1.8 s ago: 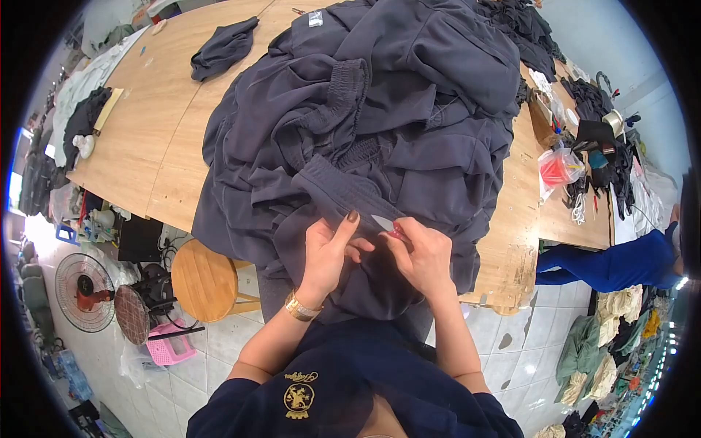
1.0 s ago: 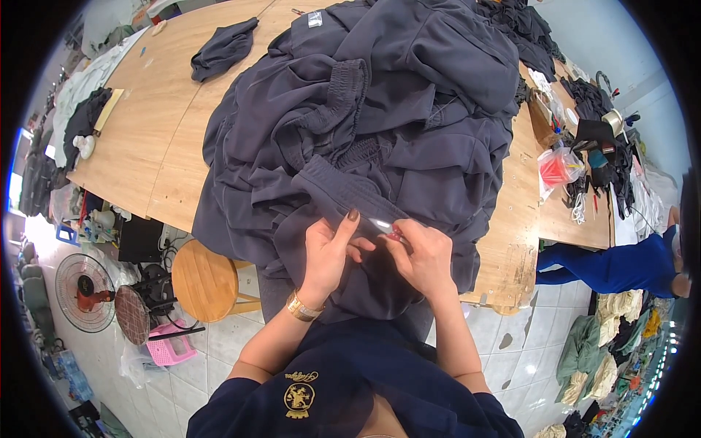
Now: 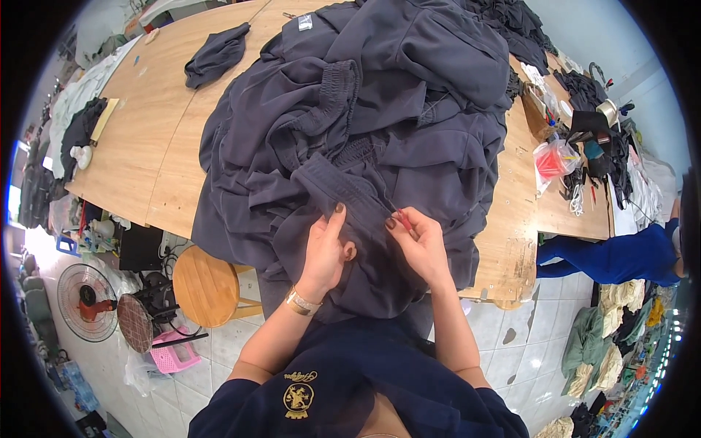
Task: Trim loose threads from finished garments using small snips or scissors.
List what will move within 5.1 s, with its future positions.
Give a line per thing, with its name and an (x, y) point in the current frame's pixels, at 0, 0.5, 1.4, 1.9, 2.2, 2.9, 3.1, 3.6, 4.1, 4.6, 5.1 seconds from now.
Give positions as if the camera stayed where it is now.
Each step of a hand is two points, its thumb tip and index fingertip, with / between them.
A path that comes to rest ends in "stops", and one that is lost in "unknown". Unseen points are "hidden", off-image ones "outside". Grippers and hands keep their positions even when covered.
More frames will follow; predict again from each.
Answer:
red-handled thread snips: (402, 218) (432, 194) (389, 222) (402, 220) (412, 224) (388, 231) (388, 230) (388, 227) (422, 222) (445, 203) (466, 194)
left hand: (340, 206)/(348, 216) (352, 209)/(357, 215) (368, 225)/(372, 223) (361, 217)/(373, 219) (349, 207)/(360, 215) (347, 205)/(358, 215) (347, 206)/(360, 215) (349, 207)/(356, 220) (334, 195)/(343, 209) (330, 196)/(339, 210) (322, 186)/(321, 201)
right hand: (389, 225)/(389, 219) (414, 189)/(413, 190) (387, 230)/(394, 219) (387, 220)/(385, 222) (395, 229)/(399, 225) (381, 238)/(397, 232) (380, 238)/(396, 232) (384, 235)/(398, 229) (398, 232)/(423, 225) (427, 199)/(433, 208) (431, 205)/(452, 210)

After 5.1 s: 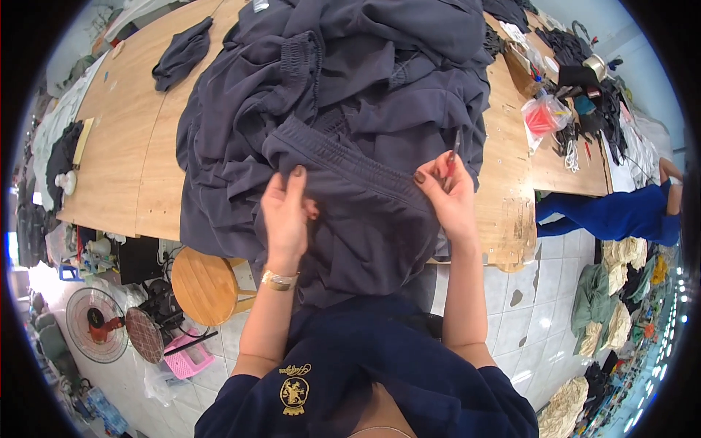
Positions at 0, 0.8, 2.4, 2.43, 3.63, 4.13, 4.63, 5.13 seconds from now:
red-handled thread snips: (452, 157) (481, 152) (412, 190) (426, 189) (471, 172) (466, 200) (430, 205) (455, 201)
dark gray elastic-waist pants: (356, 224) (361, 220) (346, 219) (351, 219) (358, 211) (375, 229) (328, 205) (343, 225)
left hand: (298, 166)/(300, 182) (374, 176)/(367, 174) (371, 155)/(376, 153) (367, 152)/(371, 150) (336, 136)/(319, 118) (393, 198)/(385, 164) (296, 126)/(277, 100) (280, 230)/(263, 219)
right hand: (417, 173)/(439, 176) (451, 145)/(468, 155) (394, 195)/(415, 200) (405, 190)/(422, 198) (455, 176)/(450, 188) (432, 200)/(451, 203) (394, 212)/(419, 212) (424, 209)/(442, 211)

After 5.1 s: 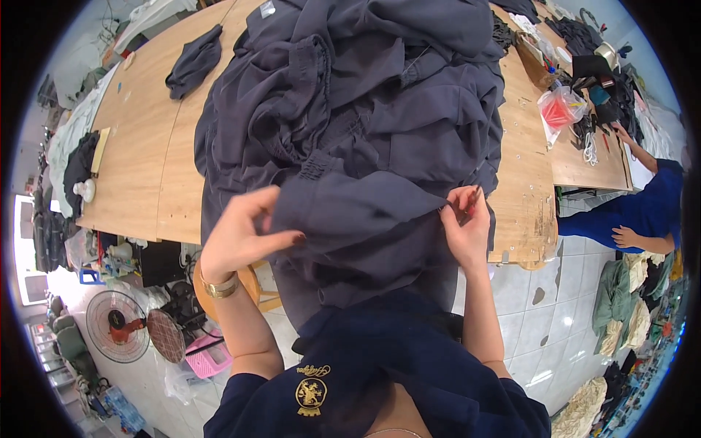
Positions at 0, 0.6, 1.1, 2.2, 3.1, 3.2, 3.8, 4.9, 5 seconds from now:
red-handled thread snips: (474, 197) (481, 199) (418, 187) (533, 188) (579, 213) (545, 199) (490, 198) (500, 173) (486, 186)
dark gray elastic-waist pants: (361, 224) (352, 226) (346, 232) (388, 223) (419, 228) (400, 223) (395, 223) (403, 219) (404, 218)
left hand: (299, 230)/(282, 220) (304, 191)/(306, 166) (346, 260)/(345, 225) (331, 222)/(324, 205) (356, 206)/(349, 185) (328, 200)/(313, 177) (367, 236)/(350, 210) (420, 180)/(418, 171) (421, 179)/(418, 171)
right hand: (443, 206)/(461, 208) (443, 205)/(462, 206) (388, 200)/(408, 196) (521, 179)/(533, 179) (530, 246)/(546, 220) (490, 215)/(517, 206) (465, 208)/(483, 201) (461, 177)/(478, 184) (463, 181)/(476, 187)

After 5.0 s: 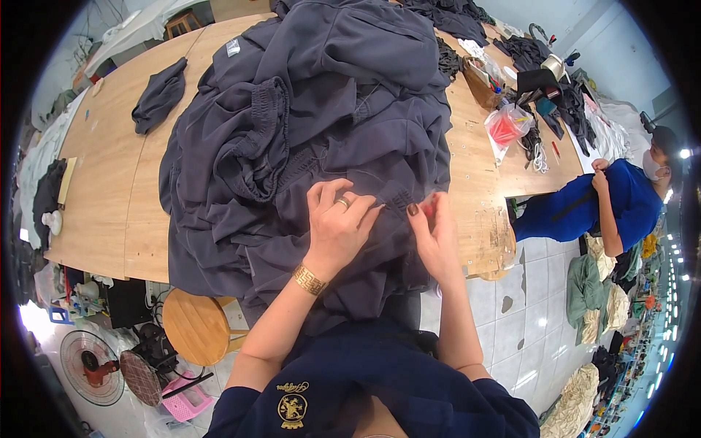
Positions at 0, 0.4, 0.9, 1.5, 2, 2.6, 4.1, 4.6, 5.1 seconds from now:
red-handled thread snips: (436, 208) (402, 216) (403, 212) (421, 195) (366, 246) (384, 221) (432, 201) (455, 201) (438, 205)
dark gray elastic-waist pants: (361, 246) (367, 249) (364, 250) (342, 259) (338, 268) (345, 259) (338, 255) (335, 258) (313, 252)
left hand: (375, 209)/(371, 202) (374, 210)/(372, 201) (374, 215)/(373, 203) (329, 265)/(323, 253) (343, 245)/(343, 242) (338, 236)/(334, 207) (262, 205)/(242, 193) (245, 262)/(244, 269) (360, 261)/(350, 238)
right hand: (413, 206)/(426, 210) (394, 223)/(413, 227) (396, 218)/(413, 223) (411, 199)/(413, 208) (360, 257)/(378, 253) (370, 232)/(392, 236) (418, 204)/(428, 212) (430, 206)/(445, 207) (410, 215)/(426, 217)

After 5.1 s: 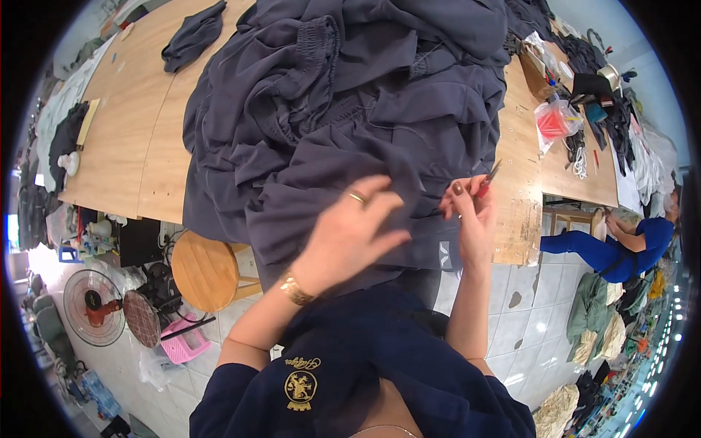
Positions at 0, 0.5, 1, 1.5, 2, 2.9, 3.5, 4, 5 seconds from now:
red-handled thread snips: (485, 184) (431, 194) (451, 170) (439, 217) (422, 202) (378, 197) (380, 196) stops
dark gray elastic-waist pants: (345, 208) (359, 218) (358, 212) (355, 221) (348, 220) stops
left hand: (395, 226)/(389, 200) (383, 210)/(363, 186) (271, 165)/(273, 156) (326, 183)/(351, 182) (329, 188)/(345, 182) (341, 198)/(351, 185) (342, 195)/(350, 184) (346, 199)/(353, 191) (340, 192)/(354, 193)
right hand: (454, 187)/(470, 193) (388, 209)/(418, 186) (424, 165)/(438, 179) (423, 203)/(436, 208) (401, 209)/(412, 193) (378, 205)/(394, 196) (380, 205)/(395, 194) (379, 205)/(390, 193) (378, 200)/(391, 188)

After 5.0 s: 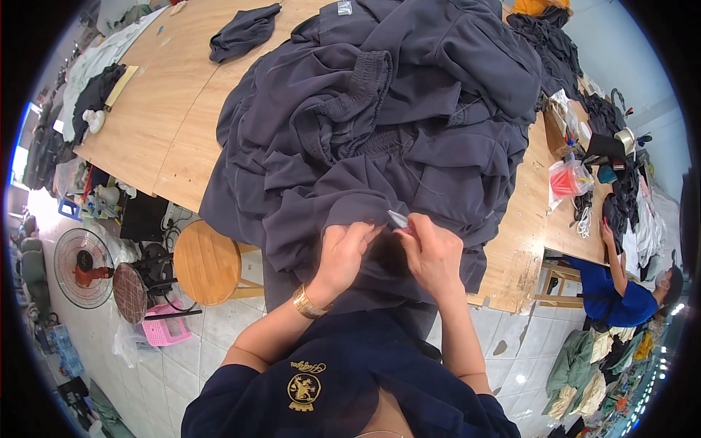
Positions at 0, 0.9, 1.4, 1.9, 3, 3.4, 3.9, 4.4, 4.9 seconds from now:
red-handled thread snips: (402, 223) (411, 220) (401, 223) (411, 218) (415, 223) (407, 223) (406, 223) (417, 216) (443, 188)
left hand: (367, 217)/(379, 221) (367, 208)/(380, 201) (369, 211)/(380, 202) (368, 209)/(382, 198) (376, 209)/(380, 196) (378, 212)/(381, 198) (379, 215)/(383, 205) (366, 207)/(386, 199) (383, 221)/(381, 202)
right hand: (398, 231)/(412, 223) (402, 228)/(419, 226) (392, 231)/(410, 232) (399, 225)/(416, 226) (403, 228)/(419, 227) (395, 230)/(413, 229) (396, 228)/(413, 229) (392, 222)/(413, 206) (418, 206)/(428, 201)

